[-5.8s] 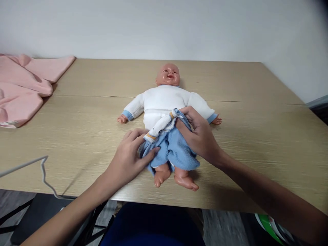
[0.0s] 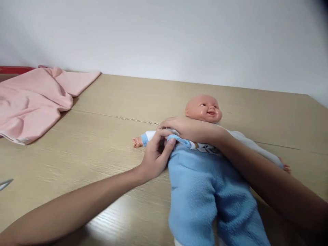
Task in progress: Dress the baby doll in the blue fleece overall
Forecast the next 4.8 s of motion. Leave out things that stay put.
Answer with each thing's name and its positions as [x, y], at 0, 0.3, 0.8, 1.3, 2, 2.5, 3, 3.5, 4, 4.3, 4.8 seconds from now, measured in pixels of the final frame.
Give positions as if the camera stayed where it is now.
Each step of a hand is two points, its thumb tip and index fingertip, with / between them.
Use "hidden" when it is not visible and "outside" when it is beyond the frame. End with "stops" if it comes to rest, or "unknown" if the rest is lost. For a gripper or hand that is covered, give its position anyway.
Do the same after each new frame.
baby doll in white top: [204, 140] [205, 140] [207, 142] [206, 144] [206, 142] [206, 144] [205, 145] [206, 146] [205, 147] [206, 147] [205, 144]
blue fleece overall: [213, 179] [208, 177] [214, 188] [218, 190] [213, 184] [209, 185] [212, 183] [215, 186] stops
left hand: [174, 138]/[174, 138] [177, 148]/[178, 147] [173, 160]/[176, 157] [170, 150]/[171, 146] [175, 128]/[169, 131] [178, 125]/[169, 129] unknown
right hand: [166, 137]/[157, 135] [165, 134]/[166, 132] [185, 126]/[174, 126] [182, 135]/[176, 139] [180, 130]/[172, 134] [185, 125]/[182, 128] [187, 121]/[186, 122] [190, 120]/[190, 121] [192, 120]/[193, 122] [196, 120]/[197, 123] [197, 127]/[203, 126]

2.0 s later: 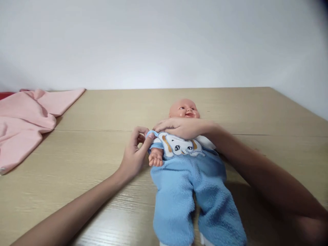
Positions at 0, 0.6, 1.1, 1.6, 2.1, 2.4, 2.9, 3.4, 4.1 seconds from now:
blue fleece overall: [192, 180] [190, 182] [195, 180] [198, 182] [197, 183] [198, 184] [198, 184] [197, 187] [197, 191]
right hand: [160, 135]/[154, 140] [164, 129]/[163, 132] [166, 125]/[167, 126] [169, 124]/[170, 124] [169, 123]/[173, 125] [173, 123]/[176, 125] [175, 129]/[182, 127] unknown

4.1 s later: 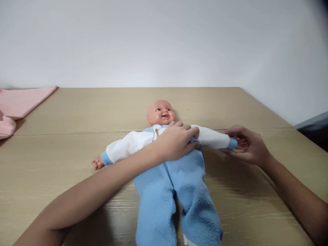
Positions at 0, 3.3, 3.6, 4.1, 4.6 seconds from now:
left hand: [200, 144]/[195, 140] [179, 129]/[186, 129] [181, 129]/[187, 130] [200, 152]/[192, 148] [190, 150]/[185, 144]
right hand: [220, 148]/[224, 137] [214, 151]/[207, 143] [210, 145]/[201, 136] [205, 170]/[195, 164] [193, 150]/[183, 143]

